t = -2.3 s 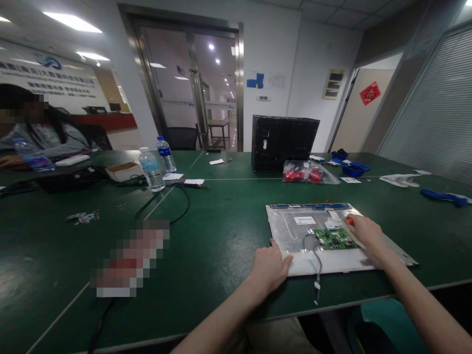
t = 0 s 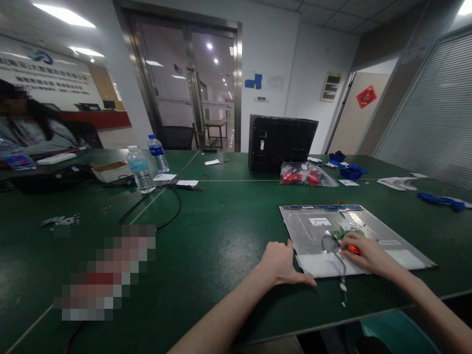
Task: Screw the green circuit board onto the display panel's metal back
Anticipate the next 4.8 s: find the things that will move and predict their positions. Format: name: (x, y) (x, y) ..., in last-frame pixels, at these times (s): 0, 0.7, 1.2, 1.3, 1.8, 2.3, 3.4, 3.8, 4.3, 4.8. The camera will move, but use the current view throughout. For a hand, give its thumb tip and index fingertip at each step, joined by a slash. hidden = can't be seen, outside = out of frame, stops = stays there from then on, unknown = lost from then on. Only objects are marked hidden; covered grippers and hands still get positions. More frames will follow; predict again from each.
display panel with metal back: (347, 240) (347, 237) (347, 237) (347, 237) (347, 237) (385, 227) (315, 259) (276, 274) (249, 281) (229, 284)
orange and black screwdriver: (354, 250) (351, 258) (334, 232) (325, 225) (311, 232) (349, 231) (240, 286) (179, 332) (243, 308) (303, 280)
left hand: (319, 288)/(290, 250) (320, 289)/(290, 250) (323, 287)/(292, 252) (326, 280)/(295, 251) (335, 274)/(307, 252) (263, 325)/(267, 298) (228, 280)/(236, 263) (212, 250)/(221, 256) (195, 275)/(193, 259) (173, 280)/(176, 264)
right hand: (342, 249)/(341, 253) (342, 257)/(340, 259) (333, 232)/(331, 235) (326, 225)/(325, 228) (304, 232)/(313, 237) (351, 228)/(353, 235) (231, 289)/(245, 263) outside/(184, 328) (236, 311)/(237, 281) (295, 273)/(292, 260)

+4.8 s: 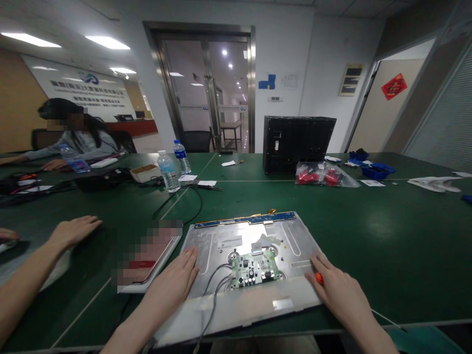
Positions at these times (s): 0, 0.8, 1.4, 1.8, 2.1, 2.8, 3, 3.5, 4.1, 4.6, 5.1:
orange and black screwdriver: (320, 279) (293, 253) (284, 242) (281, 245) (276, 235) (239, 233) (241, 230) (276, 229) (266, 227) stops
left hand: (198, 268)/(200, 255) (219, 255)/(228, 251) (233, 250)/(234, 253) (227, 245)/(228, 248) (228, 246)/(230, 248) (228, 245)/(229, 244) (227, 243)/(227, 244) (229, 241)/(226, 241) (233, 260)/(234, 252) (233, 257)/(232, 259) (230, 261)/(234, 260)
right hand: (312, 272)/(309, 259) (284, 259)/(284, 244) (279, 245)/(277, 247) (285, 246)/(280, 250) (276, 238)/(274, 243) (232, 245)/(230, 240) (236, 234)/(231, 232) (278, 201)/(270, 211) (273, 202)/(267, 215) stops

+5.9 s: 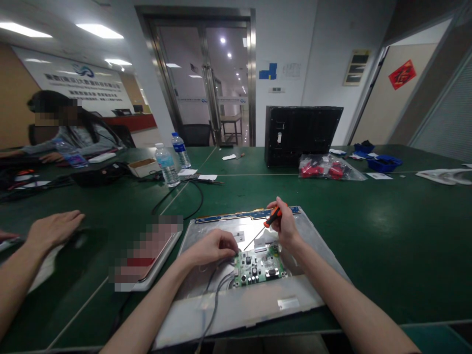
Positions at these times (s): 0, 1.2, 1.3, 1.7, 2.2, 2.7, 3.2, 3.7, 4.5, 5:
display panel with metal back: (250, 268) (250, 266) (250, 267) (249, 267) (260, 267) (260, 263) stops
orange and black screwdriver: (270, 221) (282, 218) (289, 232) (297, 239) (310, 249) (304, 236) (262, 213) (265, 212) (263, 203) (252, 212)
left hand: (233, 256)/(234, 257) (236, 255)/(236, 257) (237, 255)/(235, 256) (240, 254)/(238, 254) (247, 252)/(244, 249) (244, 251)/(245, 251) stops
right hand: (277, 197)/(269, 209) (279, 221)/(278, 211) (285, 234)/(285, 223) (291, 242)/(291, 235) (302, 250)/(305, 240) (297, 236)/(298, 237) (259, 195)/(251, 216) (266, 198)/(259, 212) (259, 204)/(271, 185) (247, 219)/(253, 189)

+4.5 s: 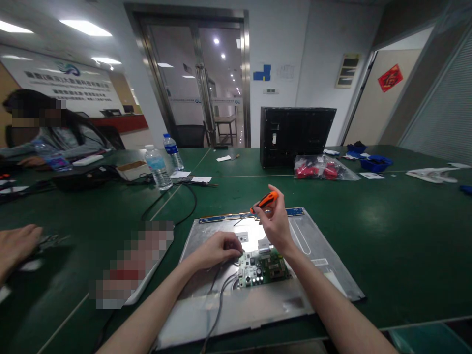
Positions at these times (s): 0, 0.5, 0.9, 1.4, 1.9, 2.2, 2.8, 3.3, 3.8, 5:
orange and black screwdriver: (259, 206) (247, 215) (243, 219) (241, 221) stops
right hand: (255, 208)/(267, 188) (243, 224)/(249, 192) (240, 229)/(241, 197) (240, 229)/(236, 200) (239, 229)/(236, 200) (237, 231)/(235, 201) (239, 231)/(235, 202) (240, 232)/(236, 203) stops

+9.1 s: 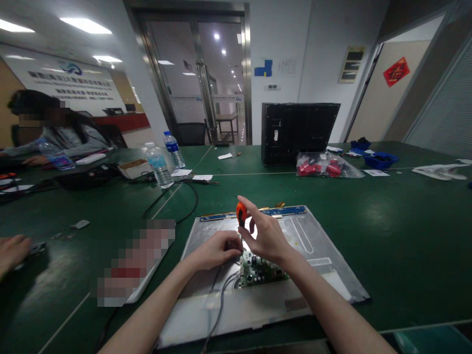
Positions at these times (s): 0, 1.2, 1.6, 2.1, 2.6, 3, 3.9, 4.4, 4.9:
right hand: (243, 230)/(238, 198) (244, 228)/(246, 192) (243, 230)/(243, 195) (241, 228)/(238, 199) stops

